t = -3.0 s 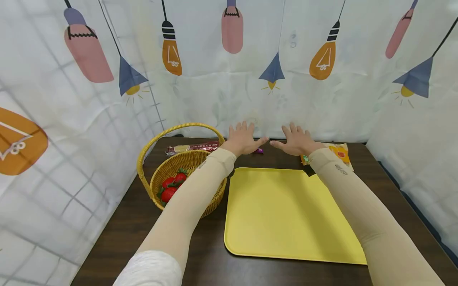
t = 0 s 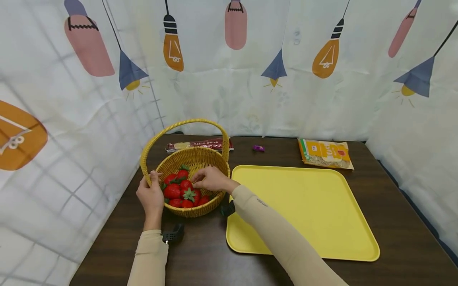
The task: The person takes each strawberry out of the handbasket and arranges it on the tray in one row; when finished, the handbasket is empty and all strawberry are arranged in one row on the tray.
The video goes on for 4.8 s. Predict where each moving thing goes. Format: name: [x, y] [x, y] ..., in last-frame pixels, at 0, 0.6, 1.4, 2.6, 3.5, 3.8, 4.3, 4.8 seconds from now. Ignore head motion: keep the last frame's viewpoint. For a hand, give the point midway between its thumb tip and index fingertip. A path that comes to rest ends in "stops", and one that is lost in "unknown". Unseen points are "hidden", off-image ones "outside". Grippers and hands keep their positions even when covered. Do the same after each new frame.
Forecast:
red strawberry: [196, 195] [196, 195] [196, 195] [205, 189] [239, 182] [245, 181] [245, 184] [241, 184]
right hand: [183, 186] [184, 196] [183, 201] [195, 186] [230, 177] [236, 177] [236, 180] [233, 182]

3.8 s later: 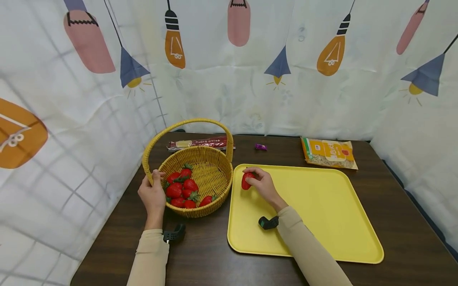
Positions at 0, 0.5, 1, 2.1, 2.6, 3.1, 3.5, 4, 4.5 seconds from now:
red strawberry: [247, 180] [246, 184] [243, 184] [238, 186] stops
right hand: [238, 176] [238, 179] [235, 181] [230, 185] [235, 179] [235, 172] [214, 169] [189, 183] [191, 193]

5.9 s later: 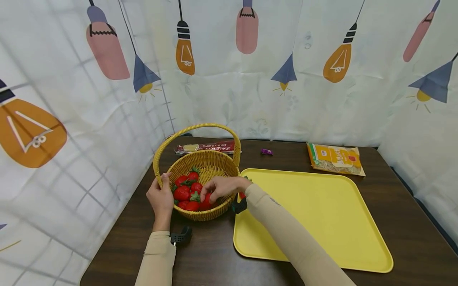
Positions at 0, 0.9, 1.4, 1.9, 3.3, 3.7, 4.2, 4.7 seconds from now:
red strawberry: [207, 201] [216, 185] [230, 183] [248, 177] [259, 192] stops
right hand: [198, 204] [206, 185] [223, 181] [242, 175] [251, 188] stops

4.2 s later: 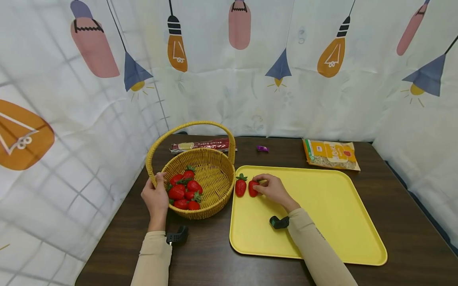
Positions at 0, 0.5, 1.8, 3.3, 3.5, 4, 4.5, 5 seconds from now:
right hand: [246, 186] [245, 186] [227, 176] [185, 198] [184, 198] [181, 201] [185, 205] [182, 209]

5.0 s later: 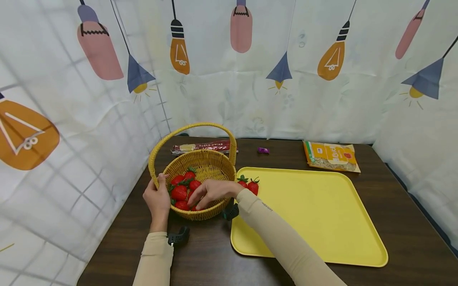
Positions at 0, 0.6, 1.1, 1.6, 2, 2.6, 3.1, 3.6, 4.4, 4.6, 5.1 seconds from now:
red strawberry: [195, 207] [195, 205] [195, 199] [197, 193] [198, 188] [234, 172] [255, 178] [268, 185] [266, 189] stops
right hand: [184, 209] [186, 209] [185, 200] [184, 192] [188, 187] [225, 171] [246, 177] [259, 181] [259, 186] [257, 187] [264, 180]

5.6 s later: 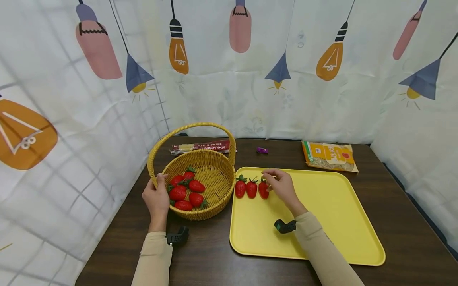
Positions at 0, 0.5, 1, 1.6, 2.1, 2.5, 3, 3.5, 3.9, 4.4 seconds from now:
red strawberry: [196, 199] [196, 199] [196, 199] [196, 199] [196, 199] [196, 204] [198, 197] [204, 188] [214, 181] [240, 180]
right hand: [257, 175] [215, 177] [196, 180] [185, 191] [185, 201] [185, 208] [186, 203] [188, 191] [201, 182] [227, 179]

